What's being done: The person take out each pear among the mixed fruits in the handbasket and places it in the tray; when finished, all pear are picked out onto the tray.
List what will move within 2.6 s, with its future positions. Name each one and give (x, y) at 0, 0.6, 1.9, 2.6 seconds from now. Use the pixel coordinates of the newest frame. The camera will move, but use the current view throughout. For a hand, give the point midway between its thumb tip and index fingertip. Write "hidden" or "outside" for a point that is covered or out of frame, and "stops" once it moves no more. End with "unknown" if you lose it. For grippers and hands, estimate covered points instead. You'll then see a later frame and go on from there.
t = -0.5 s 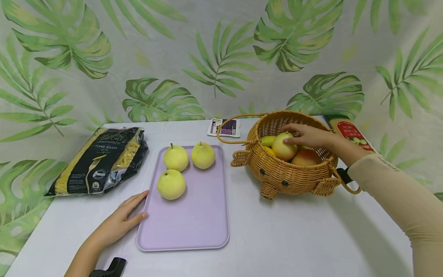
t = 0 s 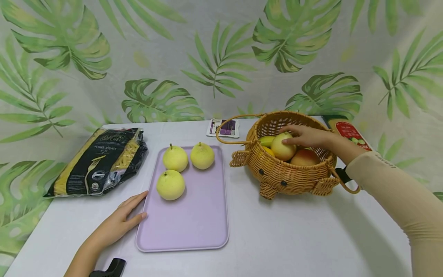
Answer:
yellow-green pear: (283, 147) (283, 144) (256, 138) (206, 179)
right hand: (282, 137) (284, 135) (261, 131) (207, 171)

